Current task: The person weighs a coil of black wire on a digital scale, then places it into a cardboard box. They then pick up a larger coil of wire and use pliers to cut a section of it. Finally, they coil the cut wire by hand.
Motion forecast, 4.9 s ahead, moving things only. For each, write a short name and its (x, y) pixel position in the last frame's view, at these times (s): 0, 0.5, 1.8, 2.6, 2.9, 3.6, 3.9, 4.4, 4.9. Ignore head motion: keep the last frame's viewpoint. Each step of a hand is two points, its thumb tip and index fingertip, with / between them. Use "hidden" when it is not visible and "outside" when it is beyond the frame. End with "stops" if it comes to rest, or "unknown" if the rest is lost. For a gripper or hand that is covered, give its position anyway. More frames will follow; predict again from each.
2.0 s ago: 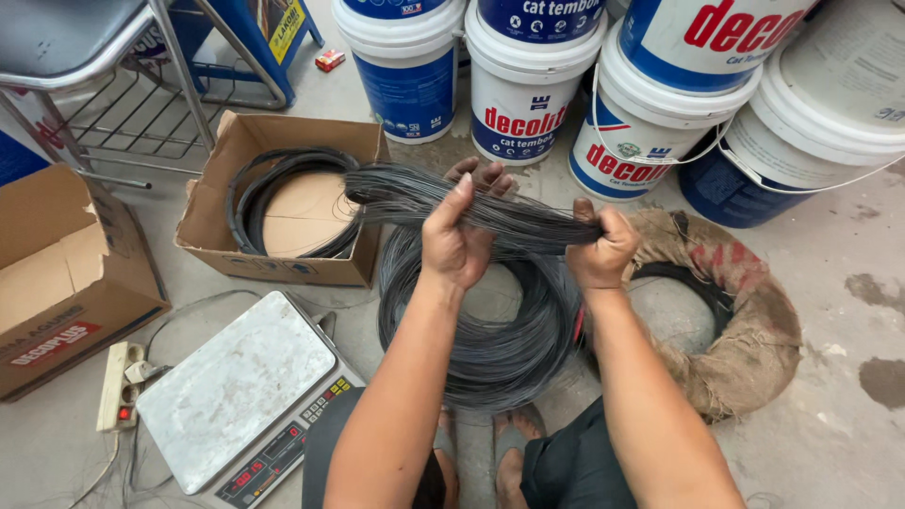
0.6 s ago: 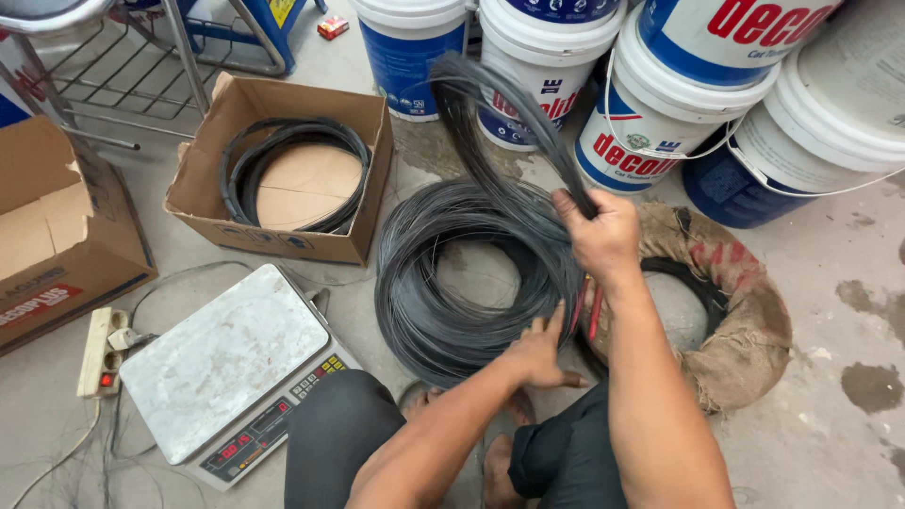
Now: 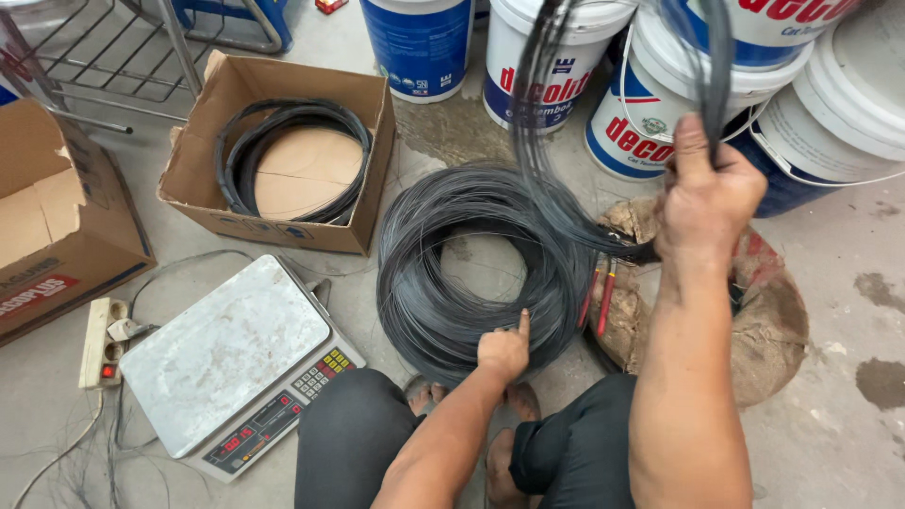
small bundle of black wire loops: (622, 120) (646, 100) (515, 152) (494, 220) (481, 229) (471, 235) (481, 231) (471, 260) (479, 225)
large coil of black wire: (484, 276) (484, 276) (484, 276) (500, 273) (501, 271) (504, 276) (508, 274) (494, 280) (494, 280)
left hand: (517, 344)/(525, 311) (533, 323)/(525, 316) (501, 113)/(515, 167) (416, 263)/(394, 238) (398, 253)/(398, 257) (428, 239)/(421, 238) (447, 206)/(447, 213) (426, 153)/(428, 169) (475, 175)/(479, 198)
right hand: (687, 117)/(684, 160) (731, 107)/(724, 169) (509, 313)/(512, 264) (519, 275)/(544, 279) (511, 297)/(533, 296) (490, 300)/(510, 311) (491, 302)/(508, 323) (481, 341)/(474, 331) (484, 287)/(497, 302)

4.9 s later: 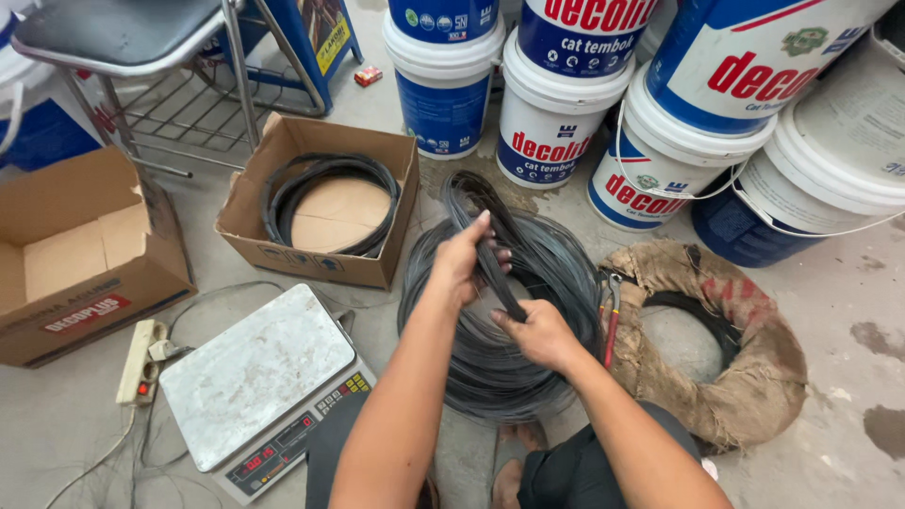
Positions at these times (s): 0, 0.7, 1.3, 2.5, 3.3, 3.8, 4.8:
small bundle of black wire loops: (492, 257) (497, 226) (513, 233) (487, 240) (487, 213) (491, 196) (525, 204)
left hand: (490, 215)/(492, 234) (497, 194)/(493, 214) (505, 184)/(511, 222) (440, 179)/(447, 200) (441, 159)/(453, 202) (440, 163)/(447, 208) (504, 259)/(483, 284)
right hand: (495, 313)/(506, 328) (519, 284)/(528, 289) (522, 345)/(534, 347) (531, 294)/(548, 287) (550, 309)/(584, 247) (579, 332)/(593, 251) (541, 262)/(547, 265)

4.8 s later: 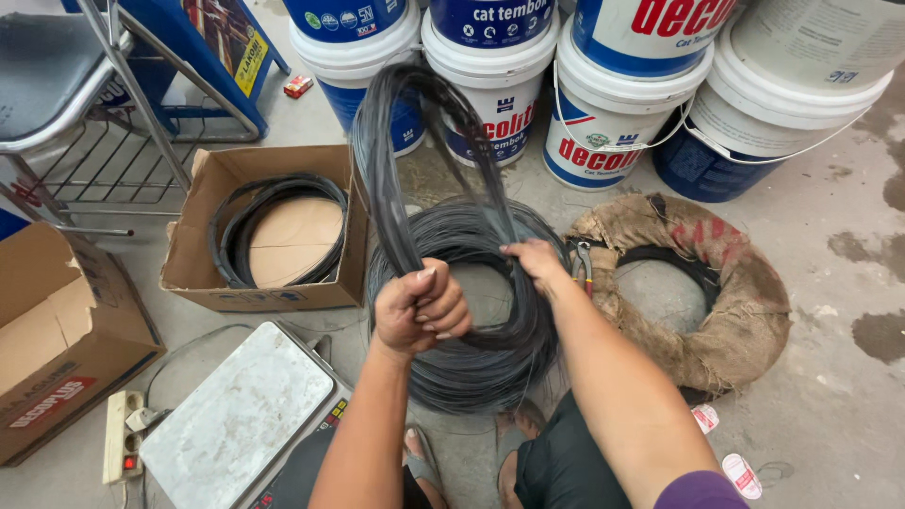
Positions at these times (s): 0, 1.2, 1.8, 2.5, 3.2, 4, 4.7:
small bundle of black wire loops: (441, 209) (458, 232) (481, 236) (460, 266) (469, 292) (447, 267) (436, 265)
left hand: (431, 273)/(417, 301) (411, 214)/(416, 255) (519, 312)/(496, 290) (440, 195)/(448, 220) (438, 228)/(427, 261) (462, 257)/(447, 286) (432, 266)/(421, 259)
right hand: (503, 246)/(511, 248) (492, 298)/(502, 282) (440, 197)/(449, 208) (468, 341)/(478, 324) (463, 338)/(463, 311) (474, 167)/(482, 120) (472, 221)/(466, 196)

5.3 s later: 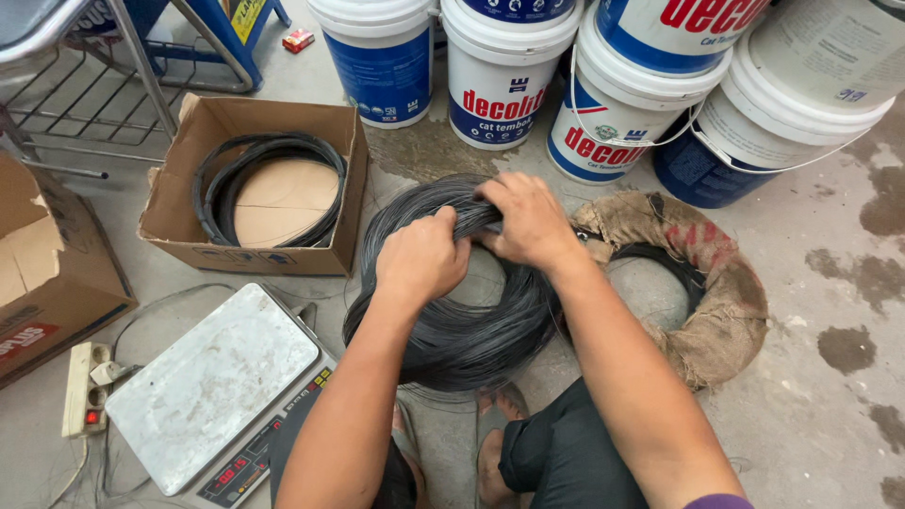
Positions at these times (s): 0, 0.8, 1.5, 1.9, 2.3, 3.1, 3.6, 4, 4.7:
small bundle of black wire loops: (445, 254) (447, 269) (448, 259) (453, 251) (448, 239) (457, 253) (464, 263) (452, 253) (459, 272)
red-handled cutting pliers: (583, 266) (583, 266) (583, 266) (583, 266) (580, 250) (595, 251) (638, 137) (691, 118) (584, 202)
left hand: (460, 242)/(446, 238) (475, 260)/(458, 243) (462, 231)/(444, 216) (474, 229)/(456, 214) (463, 211)/(449, 201) (471, 229)/(458, 217) (473, 248)/(460, 234) (472, 235)/(462, 217) (479, 252)/(469, 237)
right hand: (480, 237)/(480, 198) (507, 242)/(487, 203) (520, 248)/(520, 200) (553, 223)/(567, 221) (569, 250)/(582, 257) (572, 254)/(577, 247) (610, 175)/(625, 148) (635, 163)/(662, 131) (568, 226)/(564, 210)

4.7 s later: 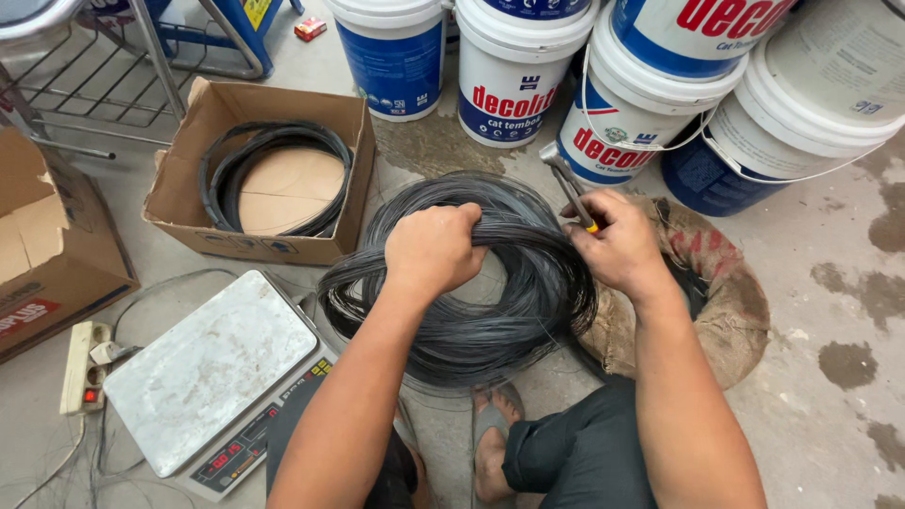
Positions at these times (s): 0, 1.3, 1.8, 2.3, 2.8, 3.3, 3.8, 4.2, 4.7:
small bundle of black wire loops: (455, 269) (441, 256) (442, 237) (465, 231) (468, 236) (461, 224) (470, 221) (460, 229) (454, 243)
red-handled cutting pliers: (577, 205) (547, 215) (536, 181) (555, 175) (586, 185) (571, 202) (575, 199) (517, 189) (485, 209)
left hand: (477, 250)/(468, 234) (477, 238)/(456, 225) (445, 228)/(441, 198) (449, 234)/(434, 225) (464, 217)/(446, 214) (447, 205)/(427, 204) (468, 217)/(448, 219) (477, 232)/(453, 228) (478, 226)/(457, 233)
right hand: (568, 228)/(566, 211) (528, 245)/(551, 220) (539, 213)/(548, 198) (553, 207)/(561, 194) (572, 202)/(583, 199) (533, 240)/(574, 214) (530, 231)/(575, 210) (501, 221)/(516, 189) (482, 226)/(485, 209)

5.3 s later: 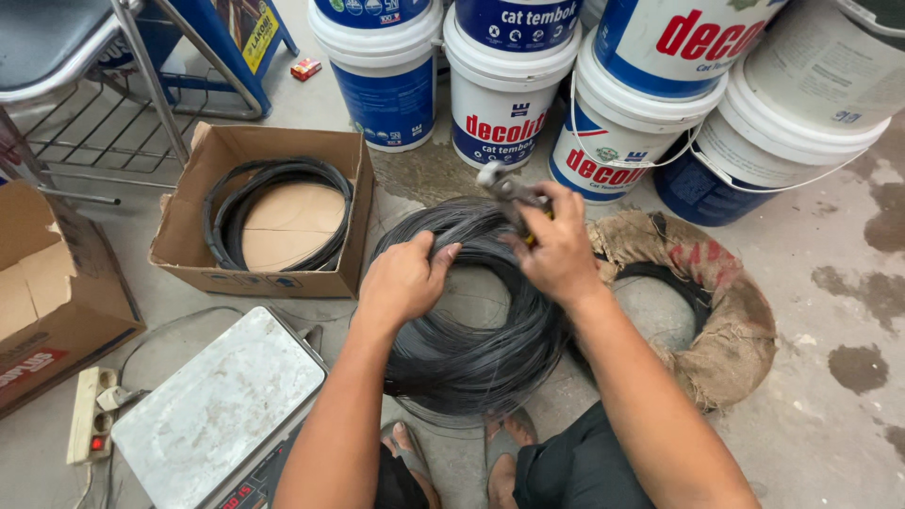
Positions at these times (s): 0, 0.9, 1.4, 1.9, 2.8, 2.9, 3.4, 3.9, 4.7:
small bundle of black wire loops: (452, 269) (457, 270) (447, 273) (441, 277) (454, 277) (451, 272) (441, 276) (451, 298) (450, 317)
red-handled cutting pliers: (519, 212) (557, 211) (531, 228) (516, 242) (507, 240) (514, 236) (534, 243) (560, 249) (522, 235)
left hand: (452, 248)/(429, 261) (455, 258)/(431, 270) (387, 272)/(374, 259) (466, 268)/(466, 251) (457, 261)/(458, 251) (459, 256)/(460, 246) (467, 260)/(461, 251) (462, 300)/(450, 283) (467, 322)/(451, 303)
right hand: (505, 232)/(519, 209) (536, 238)/(558, 220) (523, 270)/(537, 247) (500, 294)/(522, 258) (500, 276)/(515, 253) (505, 272)/(520, 250) (516, 282)/(532, 248) (567, 279)/(557, 263) (519, 268)/(533, 253)

